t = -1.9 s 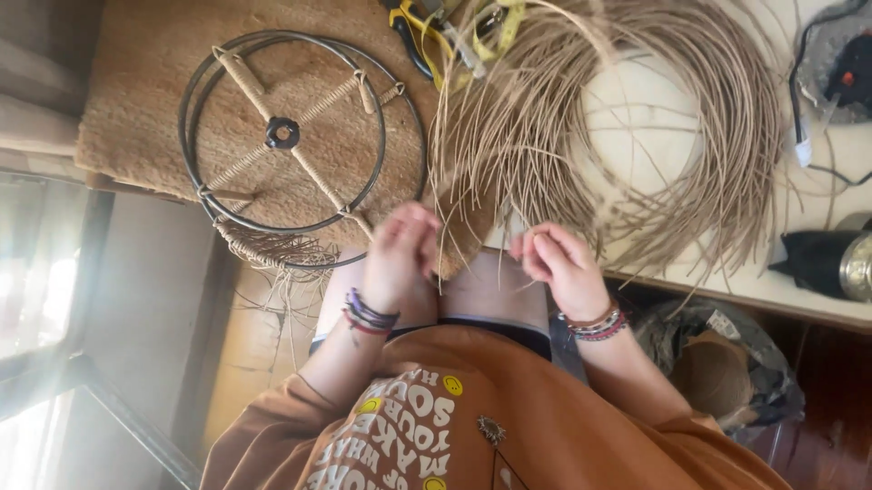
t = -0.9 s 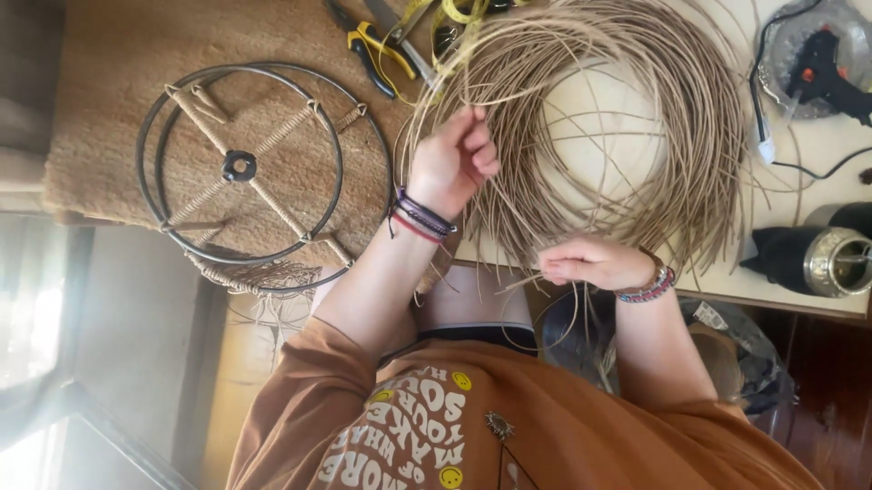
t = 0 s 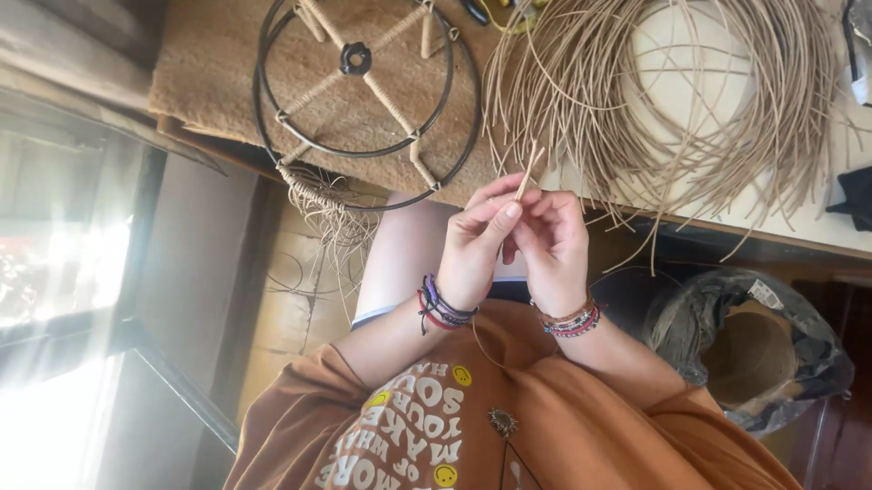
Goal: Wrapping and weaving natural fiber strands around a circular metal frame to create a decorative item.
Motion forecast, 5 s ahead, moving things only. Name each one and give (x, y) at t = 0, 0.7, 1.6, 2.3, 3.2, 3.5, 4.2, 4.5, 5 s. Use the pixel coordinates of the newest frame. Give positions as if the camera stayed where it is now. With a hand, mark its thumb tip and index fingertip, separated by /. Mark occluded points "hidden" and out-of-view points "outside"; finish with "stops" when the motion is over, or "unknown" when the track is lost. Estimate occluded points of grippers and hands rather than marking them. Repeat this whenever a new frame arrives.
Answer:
tan fiber strand: (480, 340) (472, 319) (485, 267) (424, 207) (427, 211) (419, 213) (407, 202) (413, 215) (408, 215)
left hand: (514, 202)/(528, 188) (304, 160)/(321, 145) (320, 231)/(334, 250) (415, 222)/(411, 226) (344, 192)/(376, 167) (368, 241)/(370, 193) (368, 202)/(390, 224) (313, 157)/(334, 194) (283, 172)/(313, 206)
right hand: (518, 216)/(529, 209) (510, 226)/(494, 235) (514, 258)/(502, 265) (420, 217)/(419, 188) (448, 216)/(439, 215) (441, 221)/(430, 222) (421, 220)/(418, 214) (433, 222)/(446, 232) (429, 223)/(436, 232)

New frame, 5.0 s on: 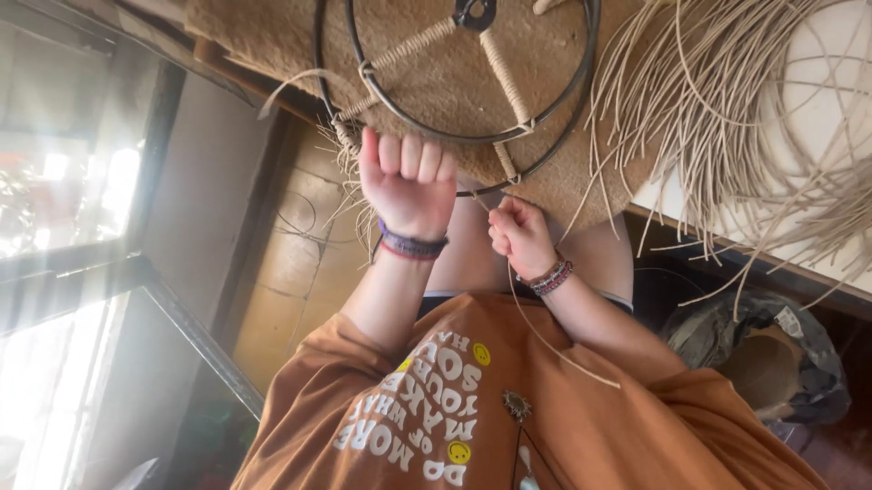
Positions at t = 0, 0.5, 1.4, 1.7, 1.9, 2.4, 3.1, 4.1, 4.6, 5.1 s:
tan fiber strand: (482, 203) (476, 192) (472, 188) (402, 187) (392, 198) hidden hidden hidden hidden hidden
tan fiber strand: hidden hidden hidden hidden hidden (709, 109) (648, 232) (551, 237) (550, 256) (545, 220)
left hand: (364, 135)/(389, 179) (467, 203)/(477, 177) (470, 191)/(472, 195) (412, 184)/(403, 200) (382, 200)/(371, 197) (527, 252)/(533, 247) (570, 211)/(605, 192) (520, 168)/(547, 152) (541, 196)/(575, 193) (459, 152)/(506, 162)
right hand: (493, 211)/(499, 221) (481, 220)/(482, 239) (484, 179)/(490, 175) (485, 180)/(491, 175) (499, 178)/(499, 174) (708, 126)/(719, 104) (656, 233)/(653, 228) (564, 263)/(552, 282) (566, 268)/(555, 293) (585, 249)/(565, 264)

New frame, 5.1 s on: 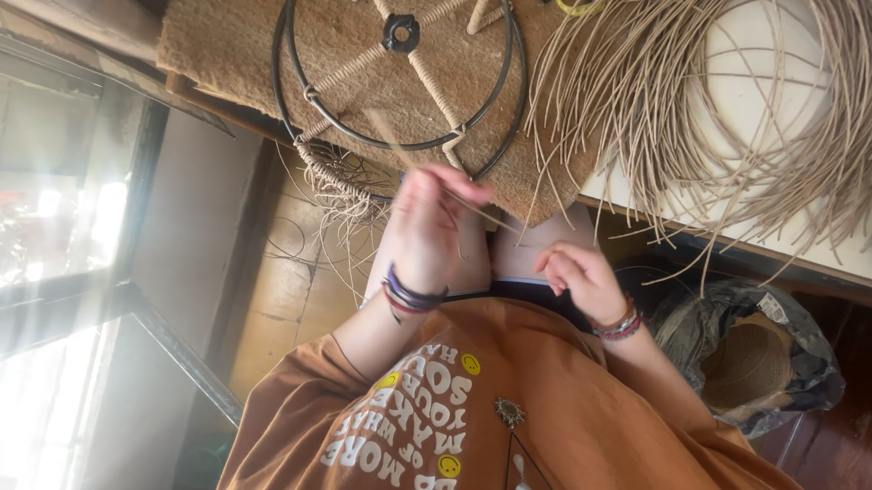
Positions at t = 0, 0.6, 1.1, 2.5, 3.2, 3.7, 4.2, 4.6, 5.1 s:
tan fiber strand: (511, 231) (486, 231) (456, 271) (484, 235) (490, 195) (481, 216) (454, 217) stops
left hand: (419, 173)/(464, 179) (361, 165)/(389, 154) (441, 246)/(453, 215) (492, 287)/(498, 275) (490, 177)/(490, 171) (436, 258)/(446, 204) (371, 160)/(385, 199) (336, 146)/(353, 180) (434, 248)/(430, 263)
right hand: (554, 255)/(537, 271) (541, 257)/(545, 271) (530, 260)/(510, 261) (493, 235)/(476, 228) (492, 212)/(488, 203) (497, 217)/(482, 217) (469, 225)/(480, 236) (469, 225)/(485, 236) (456, 225)/(455, 246)

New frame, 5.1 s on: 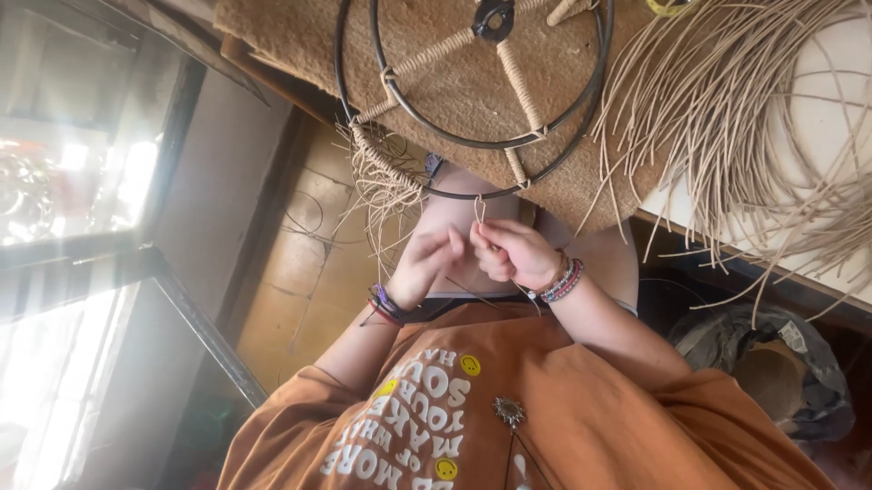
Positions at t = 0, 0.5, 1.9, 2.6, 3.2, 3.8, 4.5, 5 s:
tan fiber strand: (480, 218) (469, 204) (352, 192) hidden hidden hidden hidden hidden
tan fiber strand: hidden hidden hidden outside (617, 201) (561, 281) (528, 224) (486, 223)
left hand: (461, 243)/(455, 258) (460, 197)/(480, 215) (364, 198)/(353, 196) (513, 231)/(508, 227) (490, 176)/(528, 186) (400, 170)/(430, 164) (405, 156)/(436, 157) (368, 149)/(388, 149)
right hand: (483, 222)/(480, 243) (479, 197)/(476, 186) (590, 162)/(586, 162) outside (626, 208)/(610, 235) (625, 248)/(609, 261) (569, 250)/(548, 259) (544, 260)/(544, 275)

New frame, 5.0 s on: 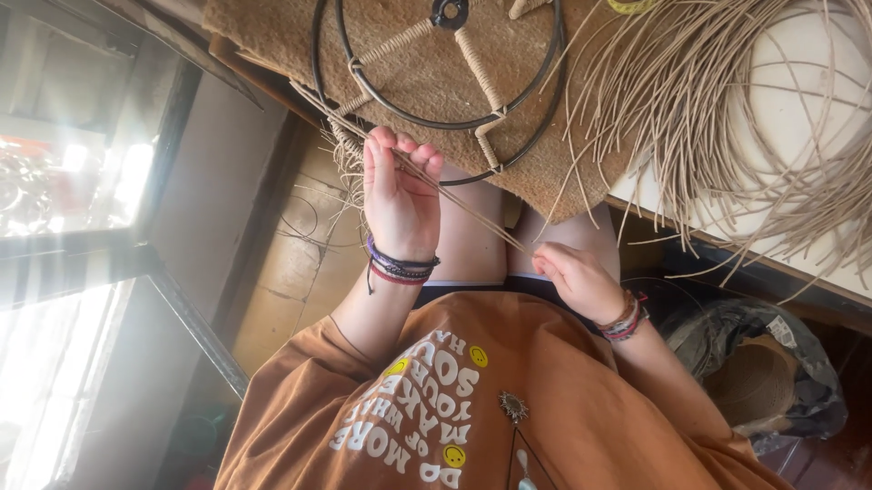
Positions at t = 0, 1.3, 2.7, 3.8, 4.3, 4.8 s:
tan fiber strand: (484, 220) (501, 209) (478, 198) (468, 194) stops
left hand: (367, 145)/(387, 145) (503, 242)/(497, 249) (381, 132)/(406, 177) (458, 199)/(474, 200) (457, 186)/(468, 160) (477, 190)/(470, 186)
right hand: (540, 258)/(540, 273) (510, 230)/(497, 219) (491, 211)/(502, 222) (471, 222)/(483, 250) (475, 177)/(479, 169) (482, 180)/(486, 175)

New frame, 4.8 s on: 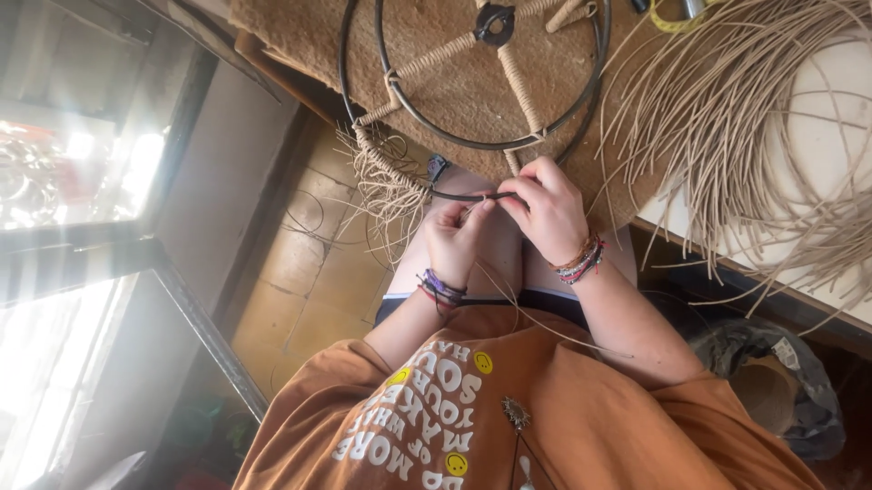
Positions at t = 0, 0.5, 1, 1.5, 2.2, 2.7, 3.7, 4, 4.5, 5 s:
tan fiber strand: (485, 203) (401, 213) hidden hidden hidden hidden hidden hidden hidden hidden
tan fiber strand: hidden hidden (677, 34) (671, 218) (585, 303) (556, 227) (520, 239) (490, 304) (505, 253) (524, 204)
left hand: (490, 204)/(483, 200) (398, 208)/(392, 224) (468, 228)/(467, 226) (559, 180)/(594, 183) (450, 207)/(476, 196) (557, 231)/(591, 226) (415, 190)/(444, 200) (453, 253)/(475, 222) (492, 221)/(481, 234) (520, 194)/(515, 194)
right hand: (497, 195)/(501, 190) (517, 193)/(517, 189) (682, 44)/(680, 40) (677, 218)/(652, 232) (632, 258)/(615, 263) (561, 250)/(542, 254) (569, 277)/(567, 289) (569, 255)/(551, 256) (508, 215)/(517, 178) (525, 224)/(526, 216)

